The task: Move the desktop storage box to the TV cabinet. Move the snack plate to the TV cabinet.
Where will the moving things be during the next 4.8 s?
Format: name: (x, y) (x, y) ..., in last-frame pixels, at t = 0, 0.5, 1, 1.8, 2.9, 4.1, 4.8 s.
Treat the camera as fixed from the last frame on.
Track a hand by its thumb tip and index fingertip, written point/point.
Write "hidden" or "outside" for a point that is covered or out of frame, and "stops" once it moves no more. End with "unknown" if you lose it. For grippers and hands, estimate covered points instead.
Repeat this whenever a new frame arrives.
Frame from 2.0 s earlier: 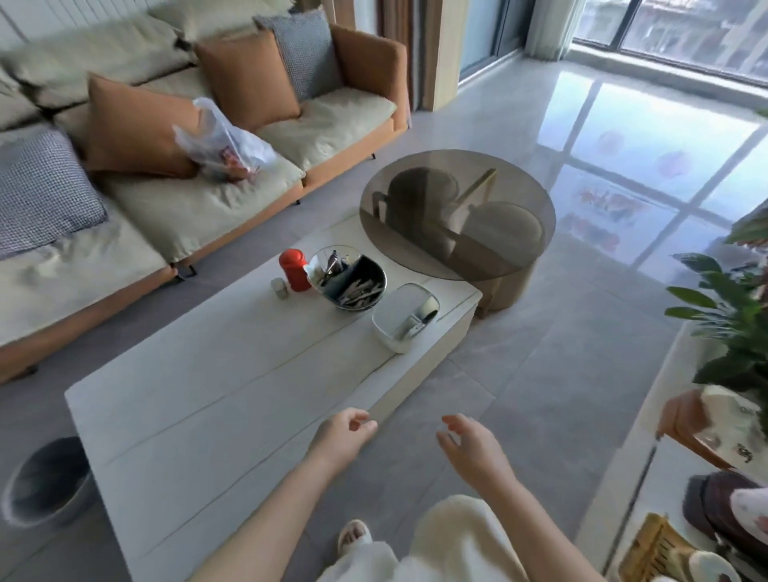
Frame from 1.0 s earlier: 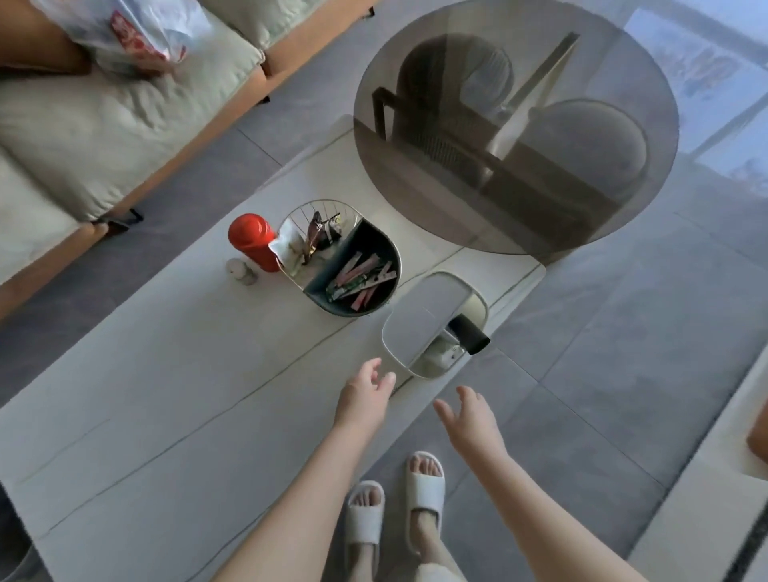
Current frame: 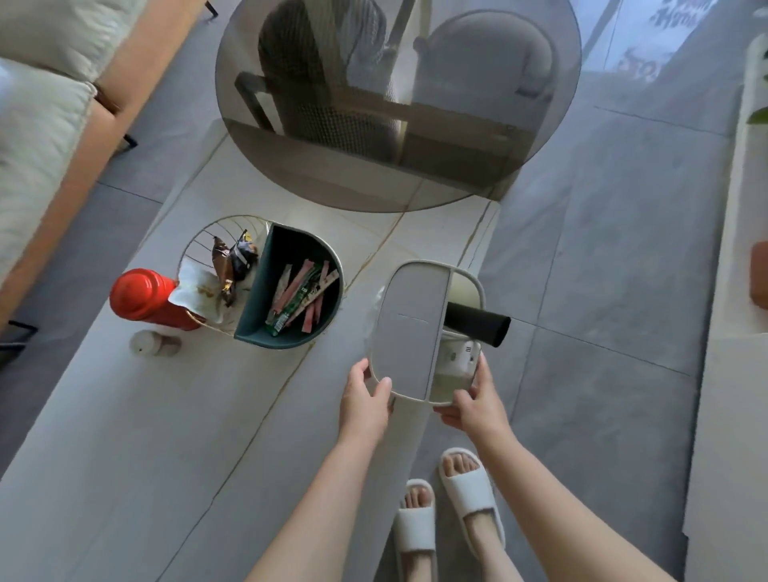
white and grey storage box: (426, 332) (590, 440) outside outside outside hidden hidden
left hand: (385, 378)/(367, 357) (543, 452)/(523, 402) outside outside outside (378, 547)/(374, 531) (231, 364)/(226, 359)
right hand: (456, 391)/(473, 347) (649, 545)/(664, 478) outside outside outside (465, 540)/(462, 508) (330, 320)/(345, 306)

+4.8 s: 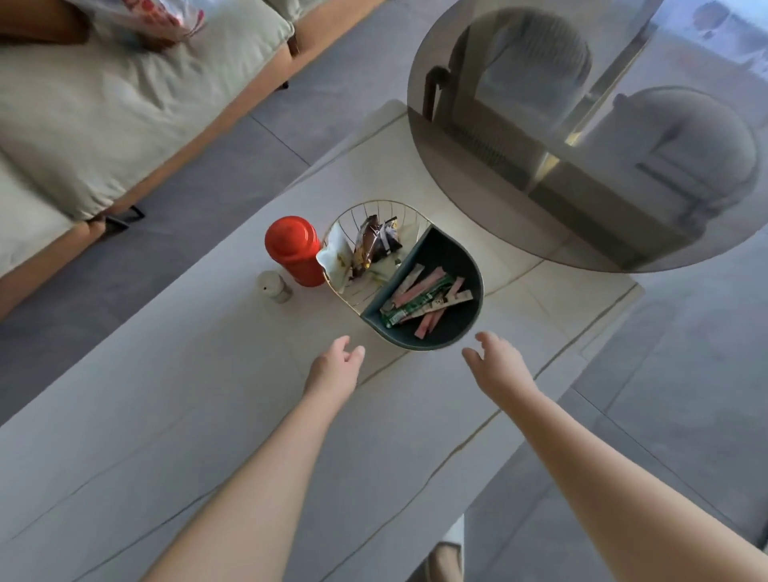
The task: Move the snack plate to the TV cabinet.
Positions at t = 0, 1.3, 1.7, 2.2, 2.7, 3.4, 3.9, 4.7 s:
green and gold wire snack plate: (402, 275) (445, 376) (553, 515) outside outside outside outside outside
left hand: (358, 344)/(346, 335) (390, 419)/(371, 402) (479, 545)/(469, 528) outside outside outside outside outside
right hand: (466, 344)/(477, 333) (521, 466)/(520, 454) outside outside outside outside outside outside

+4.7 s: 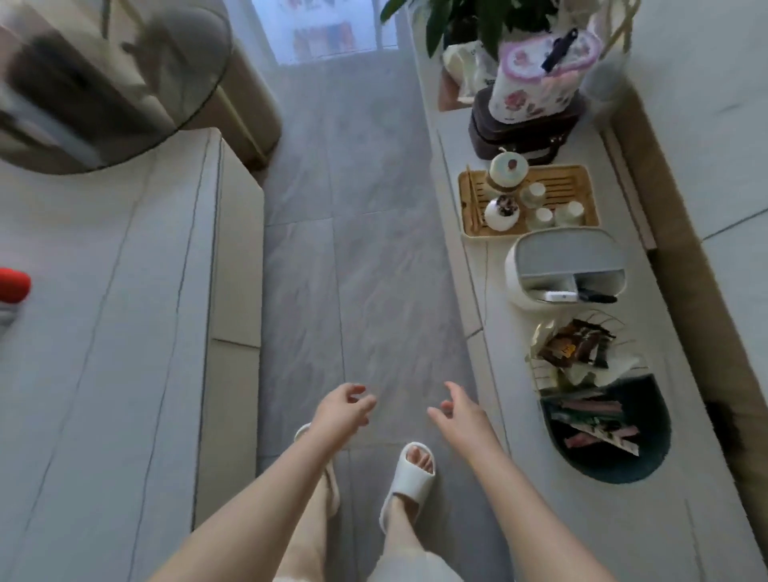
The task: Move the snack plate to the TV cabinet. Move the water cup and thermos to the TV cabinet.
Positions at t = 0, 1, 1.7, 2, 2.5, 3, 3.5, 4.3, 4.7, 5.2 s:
red thermos: (13, 286) (13, 286) (13, 286) outside (13, 276) (50, 266) (145, 281) (451, 415) (593, 539) (629, 576)
small white cup: (7, 314) (7, 314) (7, 314) outside (9, 313) (22, 326) (44, 330) (355, 398) (516, 499) (587, 528)
left hand: (373, 397)/(365, 389) outside outside outside outside outside (20, 331)/(10, 320) (359, 418)/(358, 390) (531, 531)/(539, 483) (593, 547)/(610, 515)
right hand: (428, 405)/(445, 379) (14, 406)/(36, 385) outside outside outside outside (57, 302)/(51, 258) (415, 447)/(459, 409) outside/(661, 575) outside

